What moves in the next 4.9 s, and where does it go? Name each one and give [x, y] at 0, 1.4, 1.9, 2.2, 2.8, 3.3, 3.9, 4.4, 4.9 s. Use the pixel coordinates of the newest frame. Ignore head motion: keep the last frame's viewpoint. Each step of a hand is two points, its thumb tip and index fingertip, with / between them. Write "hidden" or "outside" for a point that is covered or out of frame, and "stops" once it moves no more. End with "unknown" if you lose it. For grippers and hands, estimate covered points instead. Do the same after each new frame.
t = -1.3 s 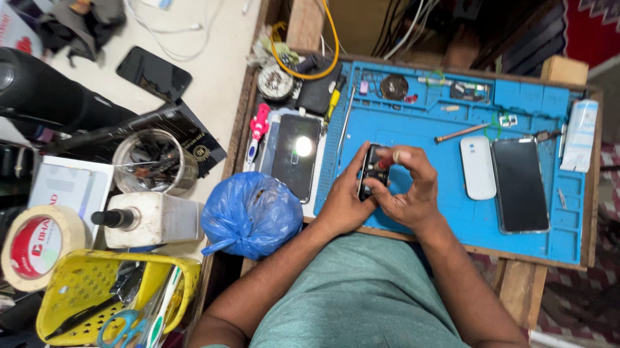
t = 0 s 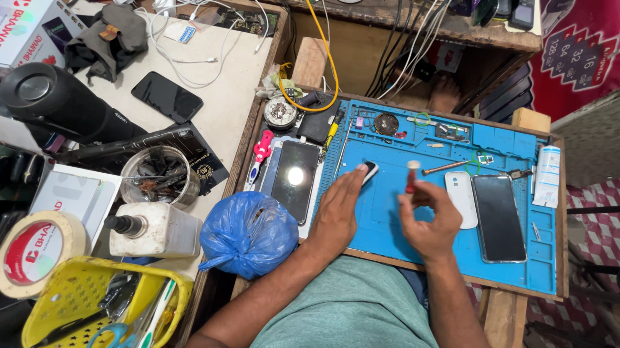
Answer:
small black and white phone without back cover: [364, 176] [357, 178] [368, 185] [375, 191] [377, 193] [374, 191] [371, 195] [368, 197] [366, 200]
thin metal pry blade: hidden hidden hidden [406, 185] [401, 188] [393, 194] [387, 194] [383, 193] [380, 195]
left hand: [349, 202]/[362, 169] [354, 191]/[356, 169] [363, 197]/[365, 172] [372, 203]/[371, 172] [384, 216]/[389, 181] [385, 213]/[389, 188] [380, 214]/[382, 186] [378, 212]/[378, 184] [378, 212]/[377, 189]
right hand: [402, 196]/[419, 179] [404, 199]/[416, 190] [413, 189]/[420, 169] [410, 190]/[407, 181] [402, 193]/[404, 191] [399, 195]/[399, 192] [391, 198]/[393, 195] [386, 198]/[387, 193] [384, 199]/[385, 196]

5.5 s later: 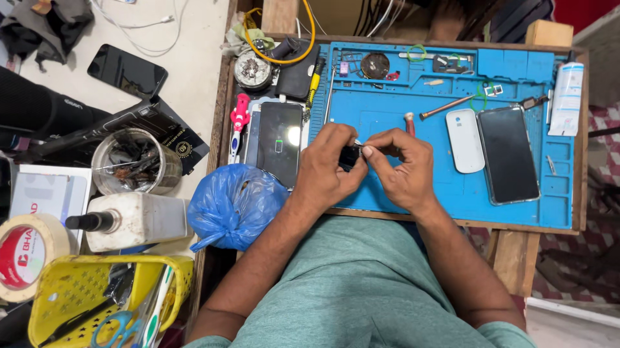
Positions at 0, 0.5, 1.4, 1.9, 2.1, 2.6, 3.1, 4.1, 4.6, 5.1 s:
small black and white phone without back cover: [348, 156] [345, 154] [352, 155] [355, 152] [349, 150] [344, 147] [345, 147] [339, 146] stops
thin metal pry blade: [359, 144] [356, 144] [376, 135] [379, 134] [376, 135] [369, 139] [363, 139] [358, 150] stops
left hand: [363, 157]/[355, 138] [362, 154]/[348, 138] [364, 172]/[348, 125] [363, 174]/[348, 120] [361, 168]/[342, 122] [365, 164]/[332, 123] [365, 167]/[335, 127] [362, 170]/[334, 128] [364, 170]/[332, 127] [361, 171]/[329, 127]
right hand: [369, 148]/[370, 148] [365, 149]/[362, 141] [376, 138]/[375, 134] [384, 134]/[382, 134] [401, 124]/[398, 128] [374, 143]/[374, 136] [367, 145]/[367, 137] [364, 156]/[363, 149] stops

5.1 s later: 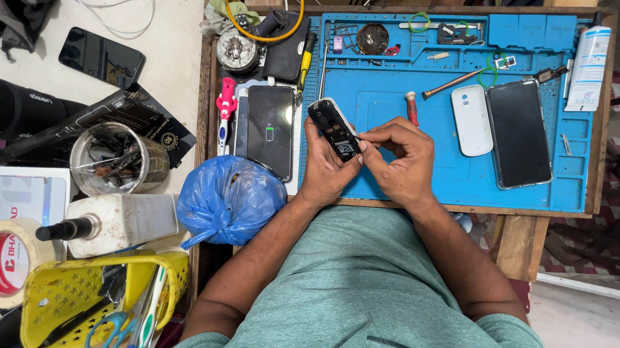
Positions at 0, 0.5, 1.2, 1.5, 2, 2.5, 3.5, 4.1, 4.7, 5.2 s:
small black and white phone without back cover: [334, 130] [330, 129] [334, 122] [339, 120] [367, 131] [368, 125] [353, 119] [363, 131] [362, 132] [364, 137]
thin metal pry blade: [356, 136] [358, 130] [361, 121] hidden hidden hidden [384, 135] [398, 142] [396, 140] hidden
left hand: [361, 156]/[325, 108] [358, 144]/[314, 103] [361, 140]/[325, 97] [359, 136]/[341, 95] [368, 145]/[369, 120] [358, 139]/[352, 109] [342, 127]/[329, 86] [348, 137]/[345, 105] [348, 136]/[347, 106] [360, 144]/[351, 115]
right hand: [363, 143]/[362, 135] [362, 140]/[362, 134] [368, 128]/[366, 121] [397, 113]/[400, 99] [417, 121]/[417, 113] [402, 139]/[398, 131] [390, 143]/[391, 132] [403, 145]/[402, 138] [401, 144]/[400, 137] [397, 156]/[395, 146]

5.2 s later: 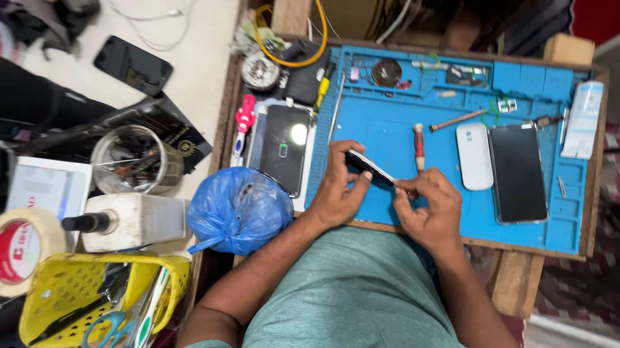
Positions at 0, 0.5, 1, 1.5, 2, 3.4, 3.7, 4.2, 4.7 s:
small black and white phone without back cover: [370, 168] [366, 173] [365, 173] [364, 170] [364, 172] [363, 167] [361, 167] [354, 164] [358, 161]
thin metal pry blade: hidden hidden hidden [390, 182] hidden hidden [382, 179] stops
left hand: [366, 175]/[359, 147] [374, 178]/[354, 151] [374, 176]/[353, 150] [375, 174]/[354, 152] [377, 176]/[356, 154] [378, 174]/[356, 147] [375, 172]/[354, 145] [372, 171]/[341, 131] [374, 170]/[347, 132]
right hand: [400, 189]/[399, 179] [399, 197]/[392, 190] [406, 200]/[388, 187] [396, 184]/[394, 176] [392, 191]/[391, 182] [387, 190]/[386, 177] [390, 188]/[386, 178] [387, 187]/[384, 176] [387, 183]/[388, 175]

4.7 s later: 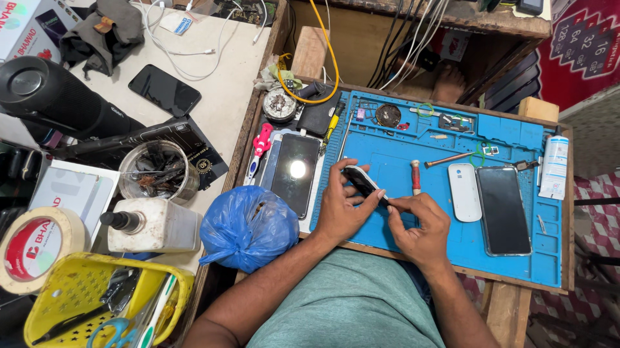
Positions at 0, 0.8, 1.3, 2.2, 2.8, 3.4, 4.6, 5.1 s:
thin metal pry blade: [387, 200] [384, 206] [386, 206] [385, 208] [393, 200] [401, 193] stops
left hand: [380, 194]/[356, 159] [381, 200]/[358, 151] [384, 201]/[358, 151] [382, 201]/[360, 150] [379, 198]/[348, 154] [381, 200]/[357, 158] [384, 215]/[364, 150] [381, 213]/[364, 151]
right hand: [391, 207]/[393, 199] [390, 210]/[389, 202] [392, 212]/[391, 204] [392, 212]/[391, 206] [397, 206]/[394, 196] [391, 215]/[390, 199] [390, 221]/[385, 190] [386, 221]/[383, 189]

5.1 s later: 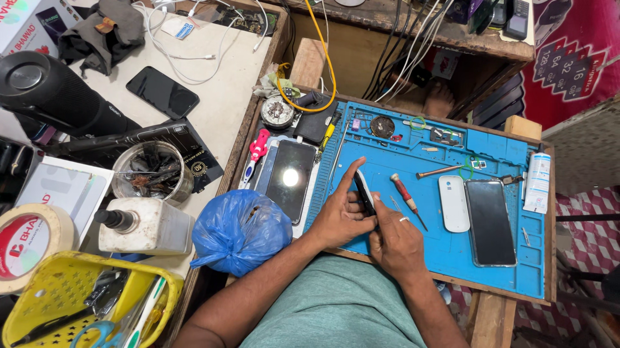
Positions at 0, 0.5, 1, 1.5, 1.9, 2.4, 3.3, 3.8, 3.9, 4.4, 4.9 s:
right hand: [379, 229]/[377, 197] [382, 226]/[376, 194] [382, 224]/[378, 201] [382, 228]/[381, 202] [382, 227]/[380, 204] [384, 226]/[380, 204] [386, 207]/[385, 181] [379, 199]/[370, 165] [375, 202]/[367, 167] [371, 204]/[368, 171] [371, 194]/[363, 168]

